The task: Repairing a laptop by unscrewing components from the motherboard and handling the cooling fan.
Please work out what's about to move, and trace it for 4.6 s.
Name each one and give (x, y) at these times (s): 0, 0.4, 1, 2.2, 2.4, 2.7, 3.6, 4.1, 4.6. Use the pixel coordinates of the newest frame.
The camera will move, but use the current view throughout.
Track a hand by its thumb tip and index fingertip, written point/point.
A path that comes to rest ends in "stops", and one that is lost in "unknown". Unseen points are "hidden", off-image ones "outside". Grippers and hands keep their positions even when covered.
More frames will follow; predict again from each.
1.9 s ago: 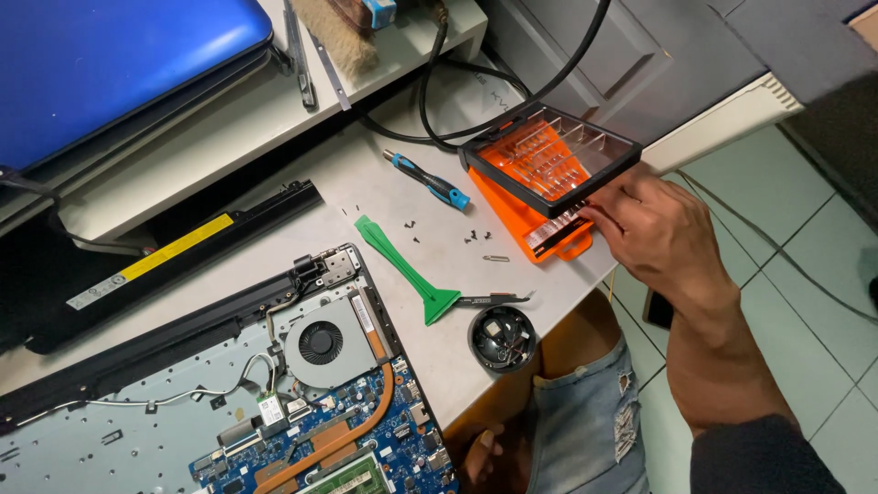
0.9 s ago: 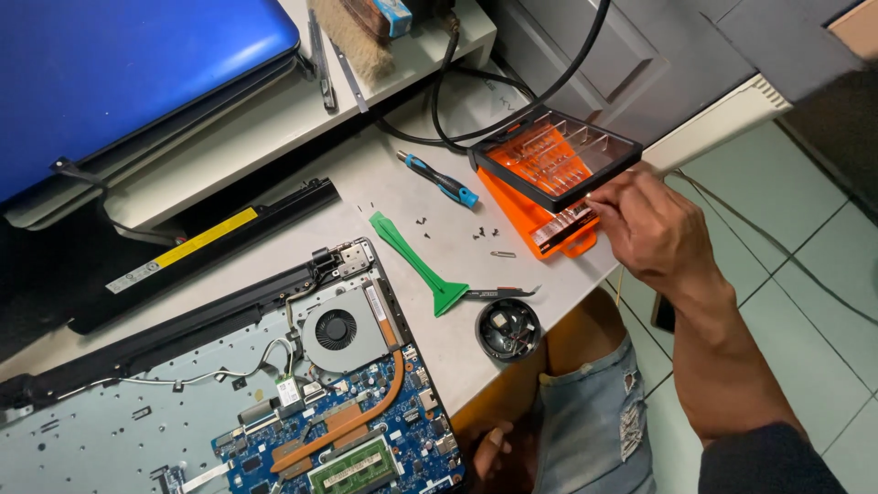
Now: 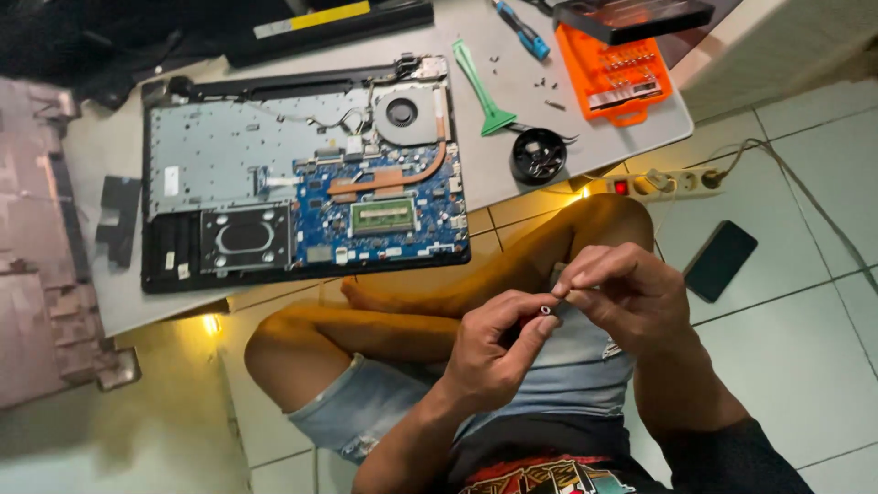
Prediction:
orange and black screwdriver: (545, 313) (519, 348) (532, 343) (516, 333) (513, 303) (504, 279) (503, 279) (405, 227) (285, 228)
small metal screwdriver bit: (562, 298) (537, 330) (553, 325) (479, 308) (475, 308) (469, 309) (451, 311) (361, 280) (265, 277)
left hand: (552, 321)/(560, 305) (539, 339)/(545, 323) (554, 334)/(558, 325) (491, 323)/(485, 306) (450, 314)/(452, 299) (440, 316)/(436, 289) (446, 324)/(433, 312) (352, 309)/(332, 296) (276, 283)/(267, 272)
right hand: (573, 296)/(581, 284) (539, 325)/(542, 317) (557, 315)/(557, 313) (536, 360)/(527, 292) (549, 320)/(547, 268) (556, 286)/(549, 243) (515, 291)/(541, 230) (402, 252)/(412, 178) (293, 249)/(265, 203)

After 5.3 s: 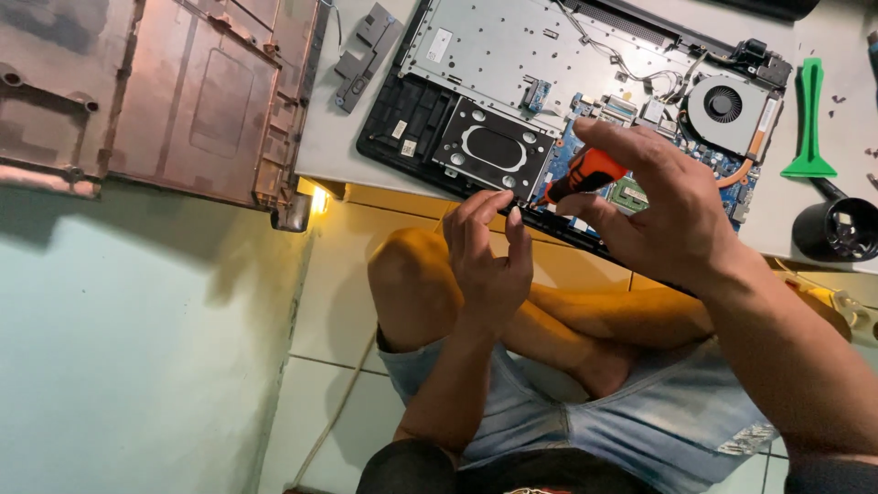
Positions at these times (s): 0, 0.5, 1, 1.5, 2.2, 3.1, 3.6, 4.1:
orange and black screwdriver: (582, 176) (575, 181) (576, 179) (636, 96) (643, 48) (626, 46) stops
small metal screwdriver bit: (531, 206) (546, 186) (561, 165) (576, 143) (584, 99) stops
left hand: (512, 213)/(507, 197) (512, 214)/(506, 199) (512, 213)/(508, 197) (539, 211)/(540, 205) stops
right hand: (568, 197)/(588, 132) (568, 205)/(563, 138) (557, 204)/(562, 143) (625, 109)/(652, 28) (638, 61)/outside (628, 56)/outside (613, 64)/outside (616, 63)/outside

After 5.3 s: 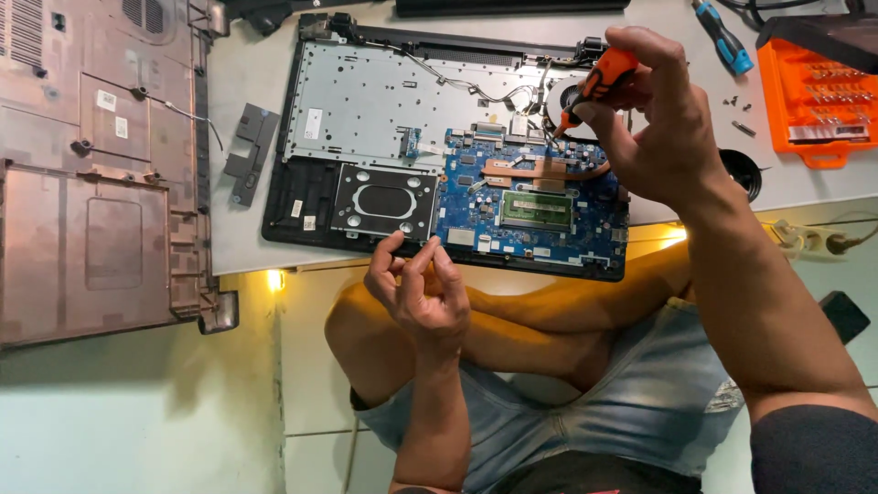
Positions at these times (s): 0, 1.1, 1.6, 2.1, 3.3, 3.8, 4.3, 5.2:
orange and black screwdriver: (595, 85) (585, 91) (586, 91) (608, 103) (686, 102) (674, 106) (671, 118) (674, 6)
small metal screwdriver bit: (556, 137) (551, 142) (554, 132) hidden (628, 116) (627, 115) (625, 123) (628, 35)
left hand: (437, 255)/(436, 243) (436, 255)/(434, 241) (440, 255)/(438, 241) (452, 272)/(441, 257) (450, 281)/(440, 266) (450, 283)/(439, 268) (450, 282)/(439, 268) (449, 276)/(438, 261)
right hand: (585, 104)/(615, 39) (577, 108)/(590, 45) (586, 112)/(598, 44) (605, 132)/(626, 65) (677, 127)/(726, 62) (672, 126)/(691, 76) (658, 139)/(693, 91) (656, 34)/outside

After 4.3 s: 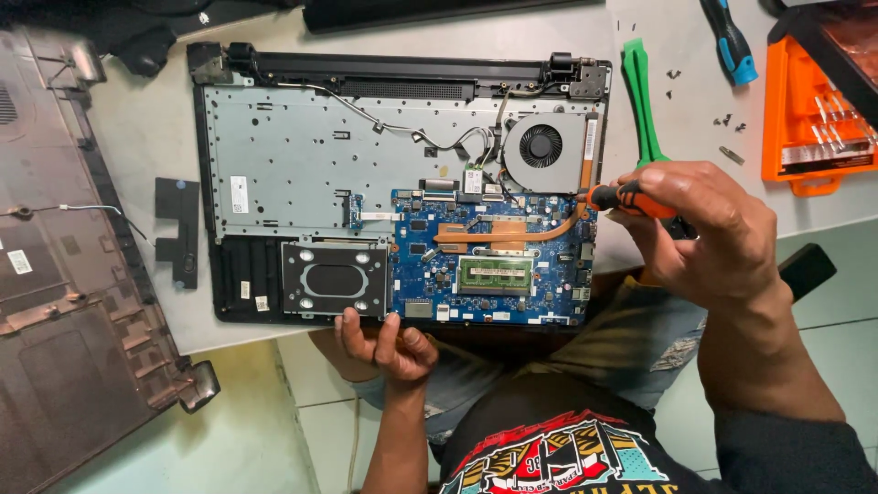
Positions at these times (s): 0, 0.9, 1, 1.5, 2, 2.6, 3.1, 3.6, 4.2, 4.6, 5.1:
orange and black screwdriver: (628, 200) (633, 92) (623, 89) (611, 86) (615, 94) (611, 95) (607, 84) (724, 47) (795, 229) (808, 213) outside
small metal screwdriver bit: (578, 199) (577, 122) (570, 119) (556, 114) (558, 115) (554, 117) (553, 115) (609, 119) hidden hidden hidden
round black container of small parts: (686, 242) (686, 242) (686, 242) (686, 242) (686, 242) (686, 242) (686, 242) (686, 242) (686, 242) (702, 228) outside
right hand: (615, 213)/(651, 184) (615, 108)/(671, 50) (603, 103)/(654, 47) (594, 99)/(637, 43) (599, 106)/(640, 54) (594, 109)/(636, 55) (611, 89)/(626, 37) (700, 65)/outside (668, 275)/(740, 207) (665, 252)/(746, 196) (635, 13)/outside

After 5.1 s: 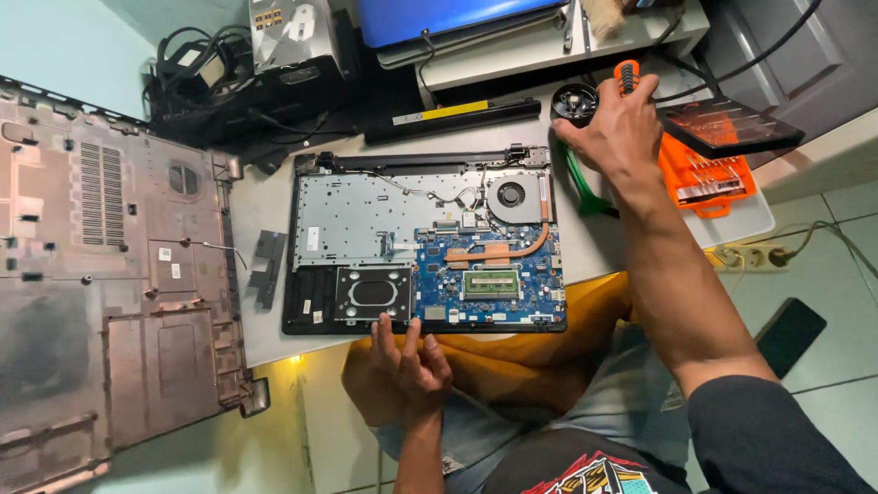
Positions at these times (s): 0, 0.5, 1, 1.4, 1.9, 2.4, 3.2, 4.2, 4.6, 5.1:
orange and black screwdriver: (627, 78) (620, 104) (621, 276) (597, 298) (589, 310) (590, 318) (581, 319) (584, 321) (586, 317) (599, 314)
small metal screwdriver bit: hidden hidden (585, 306) (561, 318) (560, 321) (557, 325) (550, 327) stops
right hand: (558, 123)/(605, 103) (581, 132)/(590, 113) (614, 288)/(642, 250) (592, 310)/(619, 278) (590, 314)/(595, 294) (590, 330)/(602, 304) (595, 327)/(595, 309) (598, 330)/(601, 310) (594, 328)/(608, 305) (592, 323)/(619, 308)

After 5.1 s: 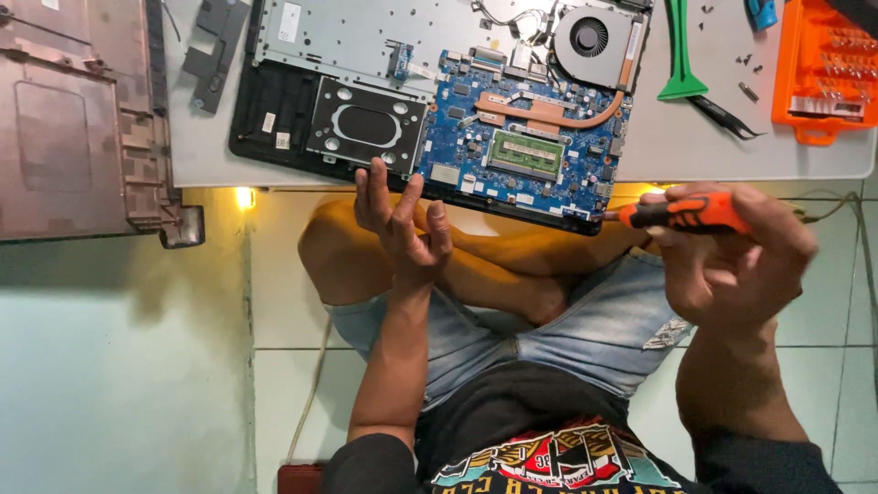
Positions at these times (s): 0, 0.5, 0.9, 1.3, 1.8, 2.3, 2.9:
orange and black screwdriver: (682, 213) (572, 189) (567, 189) (563, 190) (553, 197) (561, 189) (560, 189)
small metal screwdriver bit: (601, 217) (509, 201) stops
right hand: (657, 225)/(729, 206) (570, 205)/(608, 176) (564, 208)/(595, 176) (557, 205)/(591, 173) (554, 209)/(577, 182) (560, 208)/(593, 174) (557, 206)/(590, 165)

